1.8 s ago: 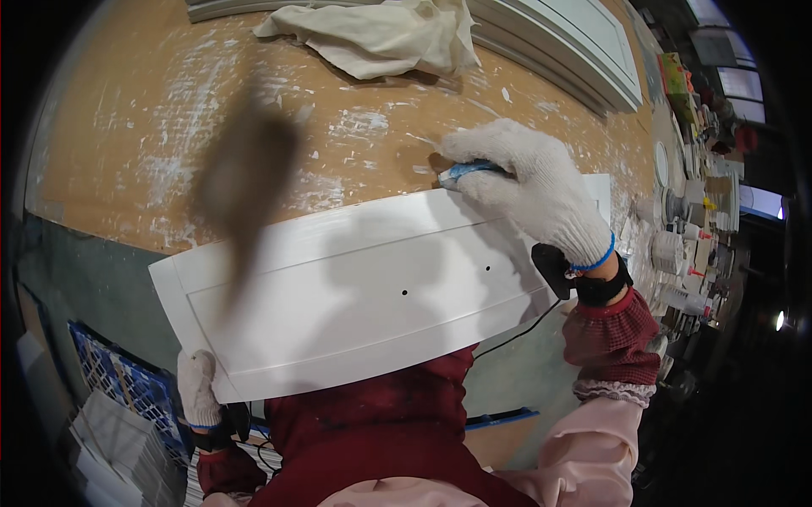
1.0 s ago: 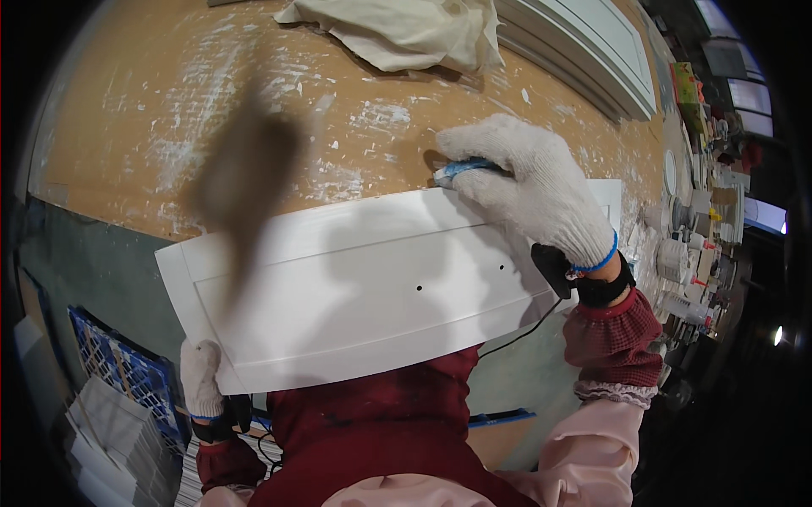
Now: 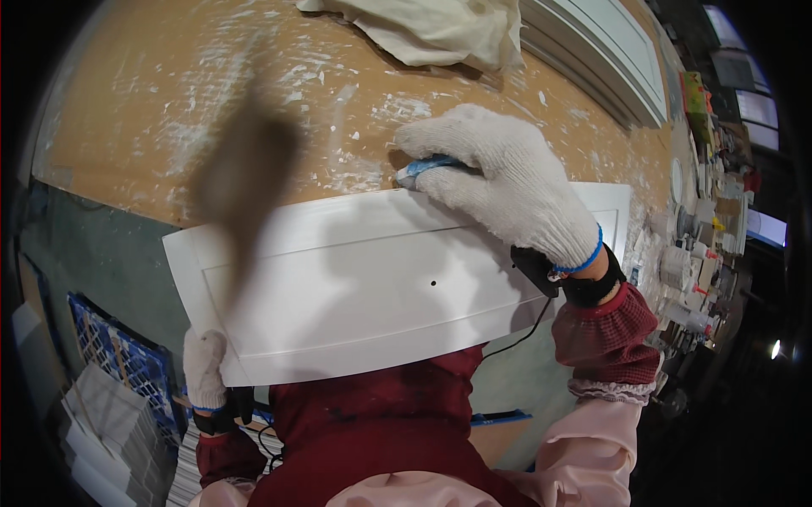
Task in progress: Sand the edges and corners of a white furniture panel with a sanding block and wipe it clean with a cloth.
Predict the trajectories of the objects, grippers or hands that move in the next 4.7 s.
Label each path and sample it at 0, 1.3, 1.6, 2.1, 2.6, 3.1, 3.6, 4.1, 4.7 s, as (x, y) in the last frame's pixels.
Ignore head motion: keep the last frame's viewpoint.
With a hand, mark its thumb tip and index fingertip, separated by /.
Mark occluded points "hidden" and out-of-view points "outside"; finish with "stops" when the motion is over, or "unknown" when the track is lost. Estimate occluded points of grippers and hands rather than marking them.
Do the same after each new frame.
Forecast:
white furniture panel: (459, 275) (458, 277) (458, 277) (459, 278) (459, 279) (458, 278) (451, 279) (447, 277) (421, 282)
blue sanding block: (425, 166) (396, 169) (413, 168) (398, 174) (387, 178) (401, 175) (353, 178) (345, 173) (275, 191)
left hand: (205, 335)/(211, 320) (215, 337)/(225, 328) (216, 339)/(228, 324) (218, 338)/(228, 326) (223, 333)/(226, 323) (223, 333)/(234, 328) (223, 335)/(234, 332) (227, 334)/(236, 338) (230, 333)/(244, 324)
right hand: (429, 178)/(414, 146) (402, 176)/(389, 150) (418, 177)/(398, 148) (407, 184)/(387, 154) (395, 190)/(376, 157) (402, 184)/(388, 156) (353, 188)/(339, 162) (346, 182)/(336, 161) (279, 199)/(274, 179)

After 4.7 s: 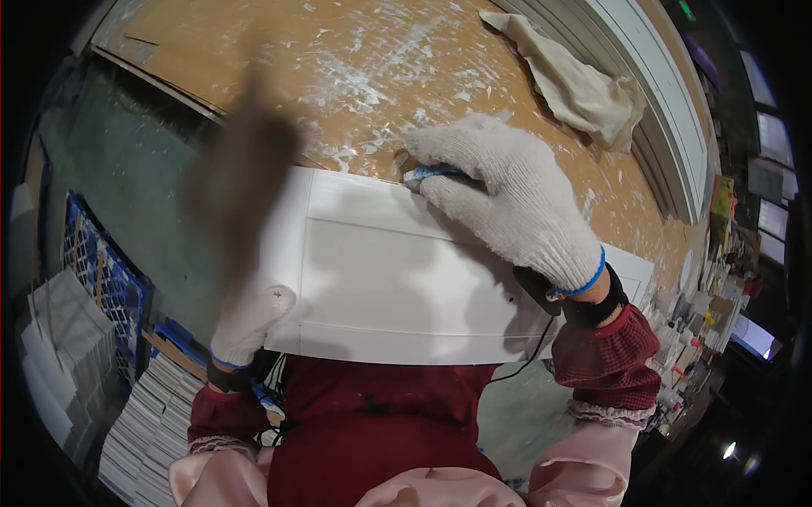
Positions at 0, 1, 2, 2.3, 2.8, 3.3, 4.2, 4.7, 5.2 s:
white furniture panel: (488, 294) (469, 291) (464, 289) (465, 290) (454, 285) (430, 283) (423, 284) (410, 286) (414, 288)
blue sanding block: (434, 172) (413, 168) (402, 163) (420, 164) (380, 159) (351, 148) (295, 137) (283, 131) (299, 126)
left hand: (278, 292)/(293, 286) (290, 297)/(309, 268) (294, 297)/(303, 266) (294, 291)/(305, 261) (310, 305)/(316, 288) (316, 301)/(327, 265) (313, 293)/(334, 271) stops
right hand: (441, 181)/(432, 160) (411, 174)/(398, 150) (408, 178)/(400, 155) (419, 180)/(411, 157) (381, 177)/(367, 140) (343, 166)/(342, 131) (285, 155)/(291, 132) (281, 151)/(271, 111) (295, 144)/(283, 106)

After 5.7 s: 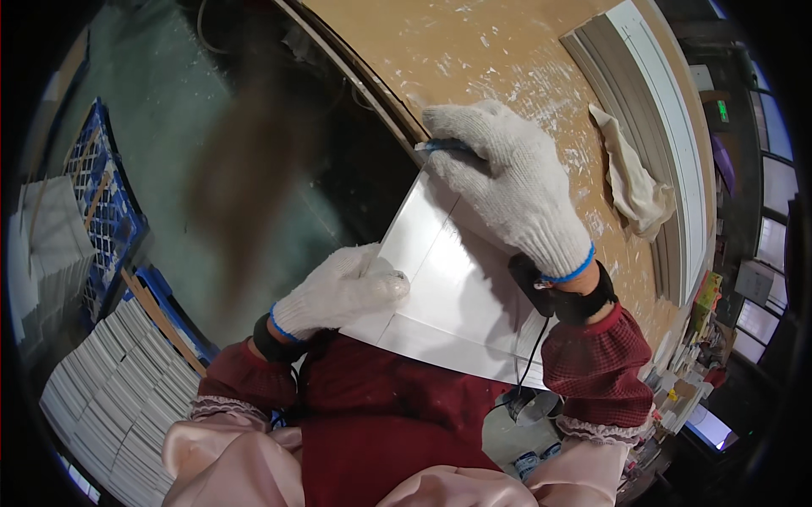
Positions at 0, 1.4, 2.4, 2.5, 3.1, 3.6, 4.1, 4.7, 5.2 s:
white furniture panel: (490, 304) (524, 323) (462, 24) (442, 15) (522, 64) (491, 52) (531, 134) (554, 168) (525, 207)
blue sanding block: (444, 146) (481, 403) (456, 168) (433, 171) (540, 286) (541, 353) (586, 348) (592, 340) (593, 354)
left hand: (399, 283)/(407, 270) (325, 255)/(334, 248) (294, 278)/(305, 281) (300, 284)/(309, 287) (434, 331)/(450, 301) (334, 163)/(364, 171) (479, 353)/(464, 352) (491, 311)/(521, 292) (489, 353)/(518, 339)
right hand: (445, 153)/(442, 125) (476, 410)/(480, 382) (466, 182)/(458, 125) (437, 188)/(430, 132) (536, 293)/(539, 258) (537, 360)/(546, 331) (580, 357)/(592, 334) (588, 345)/(601, 332) (591, 357)/(600, 344)

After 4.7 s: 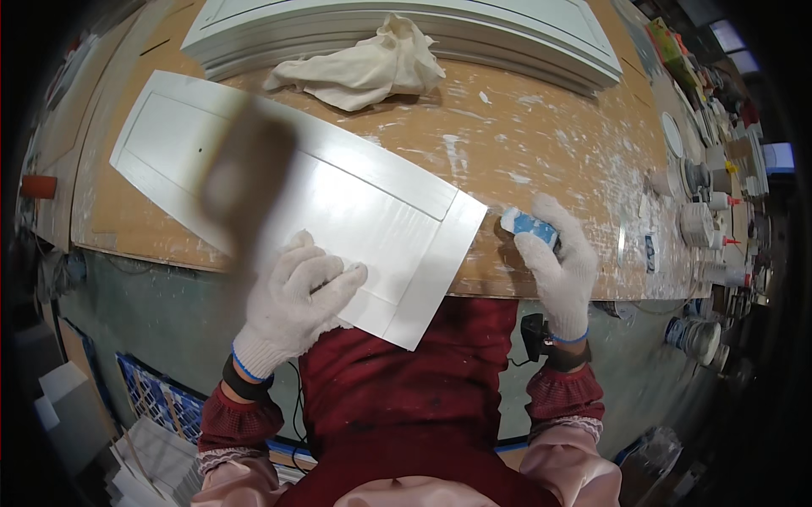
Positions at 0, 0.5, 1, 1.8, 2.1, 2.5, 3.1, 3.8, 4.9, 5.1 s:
white furniture panel: (260, 175) (284, 218) (289, 221) (297, 221) (302, 222) stops
blue sanding block: (529, 226) (557, 232) (544, 228) (556, 227) (549, 219) (541, 225) (546, 224) (537, 232) (561, 226) (551, 231)
left hand: (345, 312)/(354, 275) (402, 339)/(413, 308) (391, 335)/(414, 307) (424, 333)/(443, 301) (440, 330)/(462, 289) (441, 318)/(463, 286) (443, 309)/(465, 287) (442, 314)/(463, 287) (442, 310)/(462, 290) (445, 308)/(465, 289)
right hand: (522, 238)/(537, 205) (551, 241)/(561, 213) (539, 238)/(549, 206) (547, 235)/(556, 205) (540, 230)/(556, 196) (532, 234)/(545, 202) (532, 236)/(547, 204) (526, 238)/(540, 210) (551, 228)/(565, 210) (538, 235)/(556, 210)

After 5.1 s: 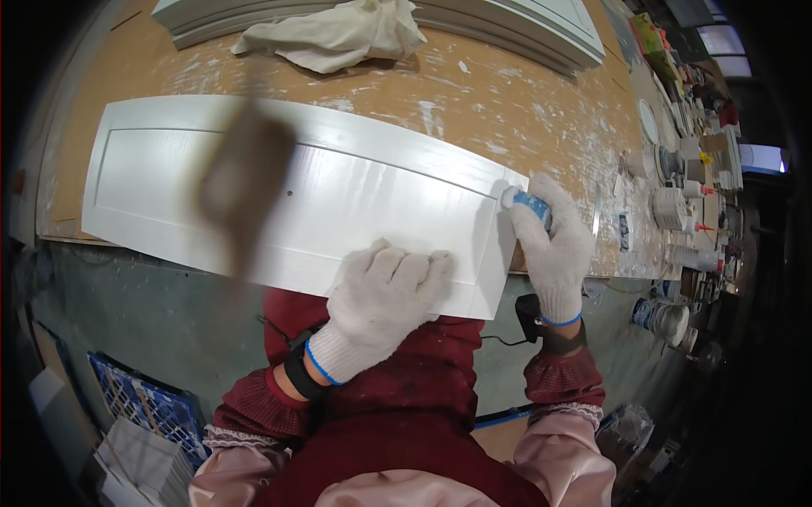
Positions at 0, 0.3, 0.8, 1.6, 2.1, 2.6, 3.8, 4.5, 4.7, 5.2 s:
white furniture panel: (266, 191) (264, 194) (264, 194) (267, 193) (263, 194) (252, 188) (341, 183) stops
blue sanding block: (527, 203) (511, 203) (510, 199) (517, 200) (515, 202) (516, 203) (573, 244) (558, 179) (558, 190) (554, 243)
left hand: (417, 282)/(438, 262) (411, 298)/(437, 261) (414, 304)/(438, 263) (415, 290)/(437, 261) (411, 292)/(435, 261) (418, 292)/(436, 260) (415, 278)/(433, 226) (323, 281)/(304, 230) (321, 278)/(303, 227) (321, 277)/(299, 225)
right hand: (513, 207)/(531, 182) (498, 211)/(518, 172) (494, 205)/(510, 165) (501, 206)/(517, 169) (500, 207)/(513, 172) (505, 204)/(516, 170) (565, 249)/(570, 221) (550, 182)/(559, 156) (547, 196)/(556, 169) (545, 250)/(552, 220)

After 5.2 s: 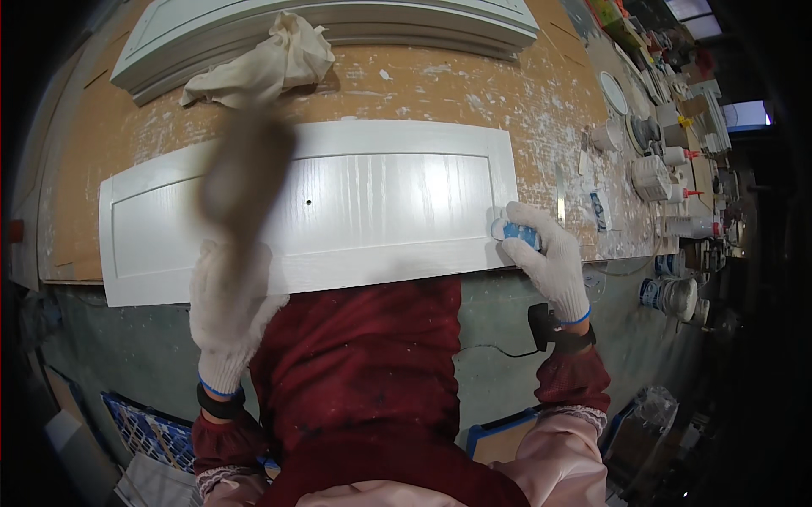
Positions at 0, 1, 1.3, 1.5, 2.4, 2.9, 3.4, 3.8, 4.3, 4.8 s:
white furniture panel: (285, 205) (285, 206) (290, 205) (280, 210) (278, 221) (275, 207) stops
blue sanding block: (516, 234) (518, 266) (517, 297) (492, 314) (467, 325) (454, 326) (553, 205) (554, 138) (515, 140) (515, 140)
left hand: (279, 296)/(251, 249) (279, 296)/(251, 249) (280, 295)/(250, 249) (277, 299)/(248, 252) (272, 324)/(234, 271) (276, 331)/(246, 288) (344, 362)/(320, 362) (352, 368)/(313, 374) (309, 318)/(271, 304) (305, 298)/(287, 235)
right hand: (506, 243)/(512, 210) (509, 274)/(509, 242) (501, 308)/(499, 282) (483, 318)/(477, 296) (458, 324)/(449, 311) (450, 338)/(435, 310) (542, 218)/(548, 188) (546, 153)/(562, 117) (571, 245)/(581, 229) (557, 208)/(567, 196)

